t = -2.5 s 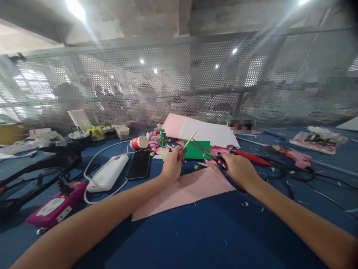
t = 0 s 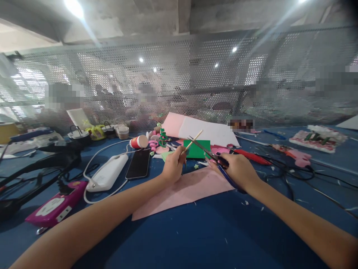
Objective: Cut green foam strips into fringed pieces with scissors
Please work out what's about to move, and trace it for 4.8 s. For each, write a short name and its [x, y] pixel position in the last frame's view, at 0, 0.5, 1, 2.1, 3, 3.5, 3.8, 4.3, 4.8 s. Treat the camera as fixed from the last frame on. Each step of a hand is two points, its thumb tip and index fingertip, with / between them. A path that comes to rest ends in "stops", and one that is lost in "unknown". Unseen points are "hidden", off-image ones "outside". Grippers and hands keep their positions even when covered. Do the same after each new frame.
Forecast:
left hand: [184, 153]/[187, 155] [185, 154]/[188, 155] [185, 154]/[188, 156] [186, 155]/[189, 156] [191, 155]/[194, 158] [188, 153]/[193, 156] [186, 151]/[186, 149] [184, 150]/[187, 153] [188, 145]/[191, 151]

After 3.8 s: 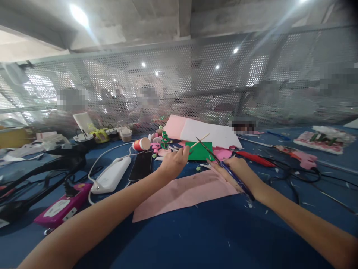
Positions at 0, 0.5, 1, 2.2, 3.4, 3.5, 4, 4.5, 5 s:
blue-handled scissors: [220, 163] [221, 162] [223, 161] [224, 162] [224, 161] [224, 161] [224, 162] [224, 161] [226, 157]
thin wooden stick: [190, 148] [190, 148] [189, 145] [189, 145] [193, 147] [193, 148] [194, 145] [194, 148] [197, 149]
left hand: [188, 153]/[187, 151] [186, 152]/[189, 155] [190, 148]/[192, 153] [192, 146]/[196, 150] [195, 149]/[191, 159] [196, 149]/[192, 159] [190, 150]/[190, 149] [194, 150]/[191, 160] [193, 151]/[196, 157]
right hand: [210, 163]/[224, 176] [213, 162]/[224, 173] [213, 161]/[228, 172] [212, 161]/[228, 174] [213, 160]/[225, 173] [213, 161]/[226, 173] [212, 160]/[223, 172] [214, 160]/[225, 170] [219, 160]/[225, 164]

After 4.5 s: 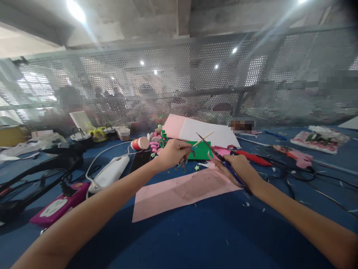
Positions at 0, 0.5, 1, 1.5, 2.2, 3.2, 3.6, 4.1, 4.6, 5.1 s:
left hand: [193, 149]/[190, 159] [192, 151]/[195, 156] [187, 150]/[188, 149] [191, 148]/[191, 155] [191, 147]/[193, 153] [198, 151]/[192, 162] [196, 152]/[192, 163] [197, 152]/[191, 164] [195, 152]/[191, 162] [187, 152]/[189, 151]
right hand: [212, 160]/[223, 169] [218, 159]/[223, 163] [210, 160]/[223, 172] [212, 160]/[222, 172] [215, 159]/[224, 173] [213, 159]/[221, 170] [214, 157]/[223, 170] [214, 157]/[224, 170] [213, 158]/[224, 170] [211, 160]/[217, 173]

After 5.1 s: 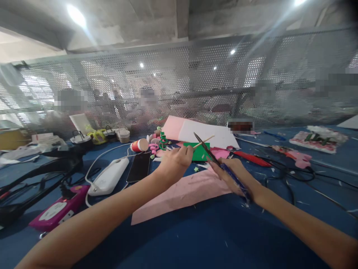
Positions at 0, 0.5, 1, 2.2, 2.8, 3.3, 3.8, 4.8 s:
thin wooden stick: [194, 147] [193, 149] [191, 154] [189, 151] [189, 145] [187, 146] [188, 144] [186, 140]
left hand: [187, 153]/[188, 153] [192, 153]/[188, 163] [195, 158]/[195, 162] [191, 149]/[193, 155] [185, 151]/[187, 154] [189, 146]/[190, 151] [185, 147]/[186, 154] [182, 144]/[184, 149]
right hand: [211, 161]/[216, 174] [210, 163]/[218, 170] [213, 164]/[219, 168] [214, 162]/[221, 168] [208, 161]/[220, 173] stops

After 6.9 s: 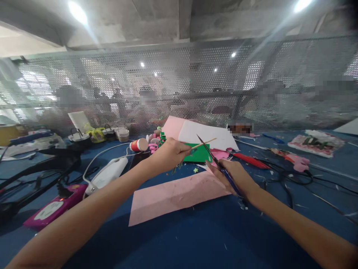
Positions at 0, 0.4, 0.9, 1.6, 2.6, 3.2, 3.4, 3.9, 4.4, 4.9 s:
left hand: [191, 152]/[185, 162] [191, 152]/[187, 161] [192, 152]/[190, 161] [191, 156]/[188, 157] [187, 154]/[186, 157] [192, 153]/[191, 159] [195, 150]/[192, 155] [190, 150]/[187, 152] [192, 153]/[190, 162] [189, 149]/[188, 150]
right hand: [209, 164]/[218, 173] [210, 163]/[219, 174] [209, 163]/[221, 175] [208, 164]/[219, 175] [208, 164]/[222, 182] [209, 163]/[219, 179] [211, 163]/[219, 178] [209, 163]/[221, 176] stops

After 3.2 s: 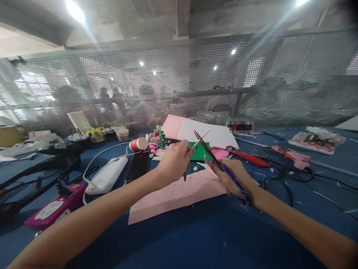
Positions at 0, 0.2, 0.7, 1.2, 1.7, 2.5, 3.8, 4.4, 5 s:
thin wooden stick: [191, 149] [189, 150] [189, 146] [189, 150] [187, 145] [184, 145] [191, 149] [191, 151] [191, 152]
left hand: [191, 152]/[190, 157] [194, 148]/[191, 153] [189, 149]/[186, 151] [191, 152]/[189, 161] [188, 147]/[187, 148] [187, 147]/[186, 151] [194, 151]/[192, 154] [194, 154]/[192, 157] [195, 155]/[192, 160]

